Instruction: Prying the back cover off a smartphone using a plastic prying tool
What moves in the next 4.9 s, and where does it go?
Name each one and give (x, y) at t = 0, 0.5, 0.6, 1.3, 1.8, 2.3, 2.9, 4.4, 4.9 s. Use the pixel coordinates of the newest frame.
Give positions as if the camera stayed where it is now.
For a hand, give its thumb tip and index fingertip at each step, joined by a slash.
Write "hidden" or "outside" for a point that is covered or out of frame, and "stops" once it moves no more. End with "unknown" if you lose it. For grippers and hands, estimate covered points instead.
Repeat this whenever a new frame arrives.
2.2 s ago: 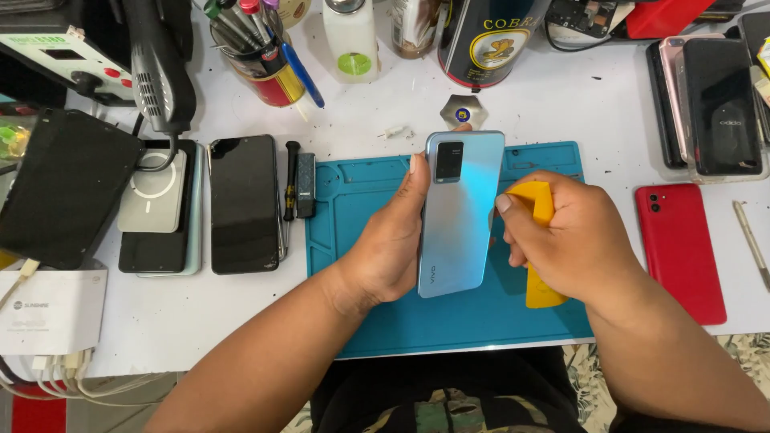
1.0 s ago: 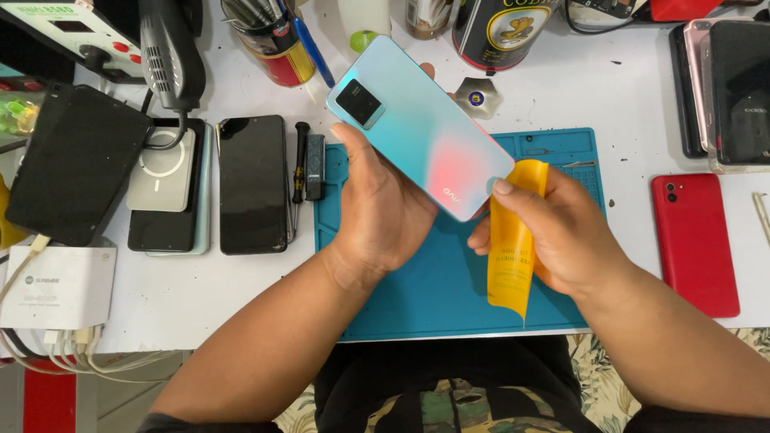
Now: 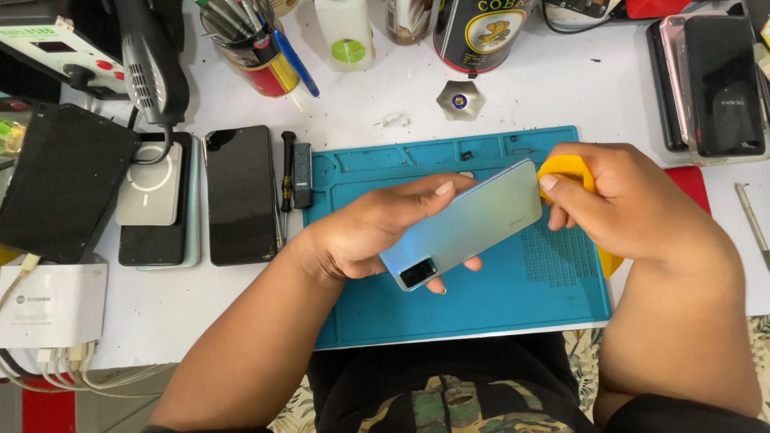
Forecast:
light blue Vivo smartphone: (467, 225) (472, 220) (470, 233) (443, 277) (441, 276) (442, 281) (442, 274) (429, 261) (427, 264)
yellow plastic prying card: (586, 204) (585, 185) (581, 186) (538, 221) (534, 223) (535, 229) (543, 221) (536, 227) (531, 227)
left hand: (453, 190)/(497, 198) (454, 192)/(503, 184) (456, 213)/(487, 196) (467, 186)/(514, 239) (470, 190)/(512, 242) (483, 198)/(513, 246) (479, 193)/(511, 248) (470, 224)/(502, 225) (476, 228)/(499, 237)
right hand: (548, 180)/(548, 209) (553, 179)/(560, 197) (548, 187)/(555, 202) (513, 218)/(537, 229) (507, 219)/(526, 233) (514, 224)/(524, 240) (511, 216)/(521, 229) (508, 212)/(506, 210) (503, 221)/(503, 210)

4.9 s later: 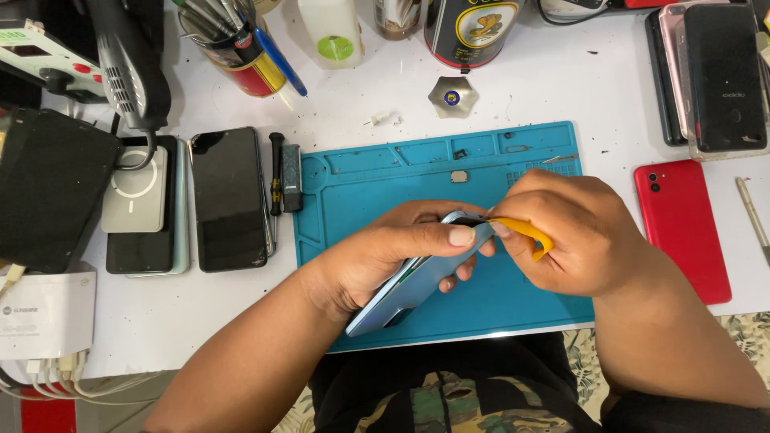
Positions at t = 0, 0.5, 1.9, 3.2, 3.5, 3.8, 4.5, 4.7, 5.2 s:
light blue Vivo smartphone: (420, 273) (418, 274) (411, 271) (410, 276) (413, 275) (420, 273) (438, 253) stops
yellow plastic prying card: (527, 232) (525, 237) (526, 228) (525, 228) (527, 225) (535, 214) (535, 197) (532, 200) (532, 207)
left hand: (470, 236)/(494, 243) (474, 220)/(489, 251) (462, 207)/(486, 246) (461, 203)/(491, 234) (453, 196)/(486, 230) (449, 189)/(492, 225) (419, 152)/(498, 184) (414, 148)/(491, 177) (410, 150)/(484, 173)
right hand: (498, 226)/(498, 215) (501, 218)/(499, 226) (492, 221)/(498, 222) (491, 219)/(498, 222) (493, 218)/(499, 221) (497, 208)/(503, 215) (495, 169)/(495, 190) (493, 168)/(493, 192) (497, 170)/(500, 198)

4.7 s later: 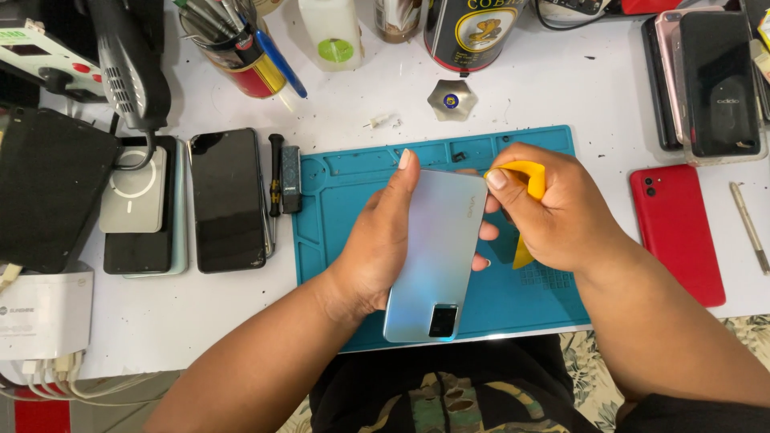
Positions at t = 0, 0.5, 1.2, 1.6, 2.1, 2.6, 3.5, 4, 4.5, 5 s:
light blue Vivo smartphone: (436, 255) (440, 253) (439, 246) (435, 250) (444, 253) (435, 247) (432, 239) (440, 242) (436, 243) (434, 245)
yellow plastic prying card: (529, 204) (529, 212) (528, 215) (528, 220) (526, 220) (525, 220) (517, 226) (518, 219) (520, 226) (519, 229)
left hand: (412, 153)/(488, 182) (409, 155)/(482, 177) (395, 152)/(490, 169) (411, 150)/(489, 181) (401, 155)/(501, 177) (428, 167)/(484, 175) (428, 166)/(467, 163) (443, 182)/(468, 166) (439, 179)/(464, 167) (436, 176)/(460, 167)
right hand: (491, 173)/(491, 196) (495, 174)/(497, 202) (497, 171)/(501, 201) (497, 176)/(505, 211) (500, 169)/(500, 191) (494, 173)/(494, 179) (482, 179)/(489, 200) (487, 174)/(490, 195) (484, 193)/(484, 204) (481, 200)/(484, 220)

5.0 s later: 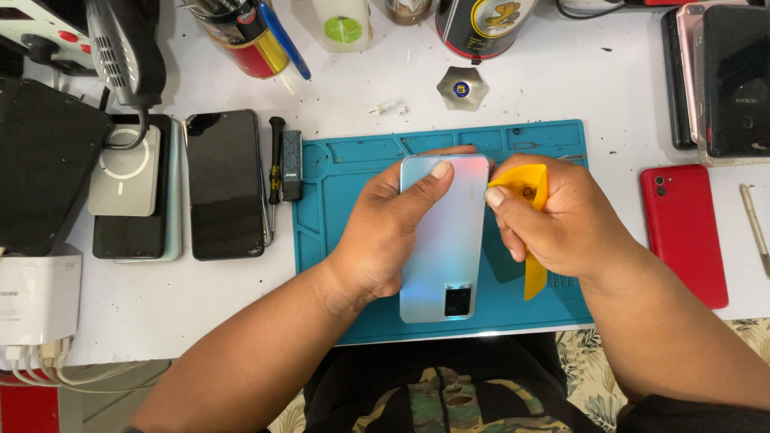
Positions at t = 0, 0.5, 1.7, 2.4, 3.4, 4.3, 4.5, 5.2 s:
light blue Vivo smartphone: (442, 238) (439, 227) (443, 209) (433, 199) (462, 226) (453, 222) stops
yellow plastic prying card: (529, 224) (520, 224) (524, 224) (517, 234) (545, 208) (537, 208) (540, 205) (544, 204)
left hand: (448, 166)/(471, 157) (437, 152)/(449, 149) (440, 155)/(446, 145) (419, 143)/(425, 131) (434, 155)/(478, 131) (417, 145)/(469, 107) (422, 145)/(471, 110) (424, 149)/(494, 136)
right hand: (491, 193)/(493, 213) (484, 184)/(490, 204) (489, 183)/(495, 207) (477, 202)/(479, 223) (524, 150)/(532, 158) (520, 149)/(526, 153) (525, 144)/(530, 151) (531, 153)/(529, 158)

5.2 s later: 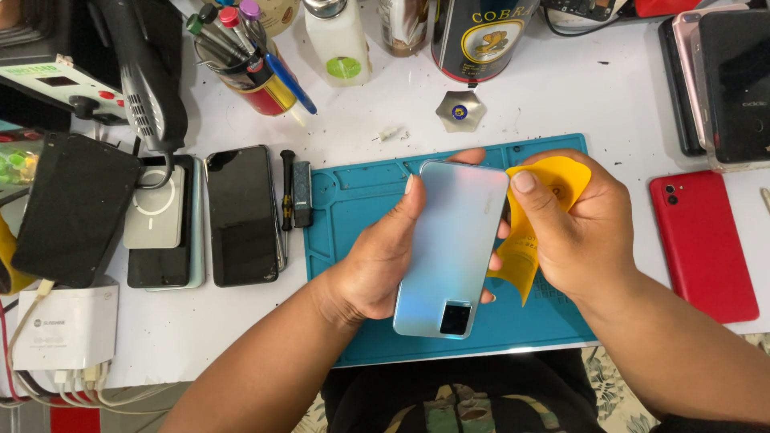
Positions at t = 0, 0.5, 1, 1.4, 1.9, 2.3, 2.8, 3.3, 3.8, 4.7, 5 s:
light blue Vivo smartphone: (450, 249) (452, 257) (451, 259) (444, 251) (449, 254) (451, 264) (451, 278) (450, 266) (413, 226) (439, 236) (441, 239)
yellow plastic prying card: (537, 224) (542, 217) (544, 212) (544, 222) (543, 227) (543, 221) (543, 232) (539, 222) (564, 210) (525, 233) (524, 236)
left hand: (413, 179)/(485, 161) (426, 185)/(494, 175) (425, 187)/(496, 178) (421, 183)/(487, 172) (420, 186)/(491, 174) (435, 191)/(500, 175) (438, 194)/(511, 235) (447, 196)/(500, 220) (379, 179)/(456, 175) (429, 191)/(479, 189) (433, 195)/(478, 188)
right hand: (519, 176)/(520, 180) (524, 177)/(524, 179) (527, 174)/(525, 172) (518, 186)/(520, 184) (520, 190)/(518, 187) (512, 196)/(508, 188) (517, 205)/(513, 209) (517, 212)/(503, 209) (567, 185)/(574, 176) (487, 207)/(488, 218) (486, 217)/(485, 227)

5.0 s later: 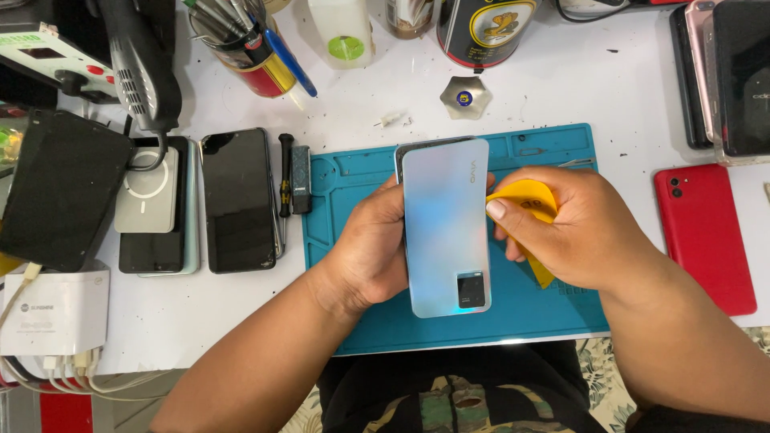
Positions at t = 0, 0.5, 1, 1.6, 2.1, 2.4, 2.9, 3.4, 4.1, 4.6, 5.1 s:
light blue Vivo smartphone: (446, 227) (439, 222) (429, 213) (431, 219) (423, 211) (422, 210) (428, 215) (436, 232) (435, 229) (432, 231) (397, 183)
yellow plastic prying card: (531, 226) (522, 234) (530, 227) (520, 231) (517, 237) (516, 234) (517, 230) (507, 245) (513, 242) (511, 253) (518, 236)
left hand: (440, 181)/(486, 176) (435, 184)/(474, 159) (426, 181)/(465, 150) (434, 201)/(441, 126) (422, 181)/(430, 119) (418, 185)/(420, 115) (431, 196)/(429, 120) (444, 213)/(457, 144) (442, 206)/(460, 138) (438, 209)/(456, 147) (361, 136)/(391, 107)
right hand: (492, 206)/(490, 216) (485, 218)/(485, 229) (494, 201)/(493, 217) (484, 220)/(482, 222) (481, 224)/(480, 231) (480, 217)/(478, 225) (488, 205)/(491, 217) (479, 235)/(489, 248) (483, 227)/(489, 244) (480, 251)/(488, 263) (491, 201)/(492, 156)

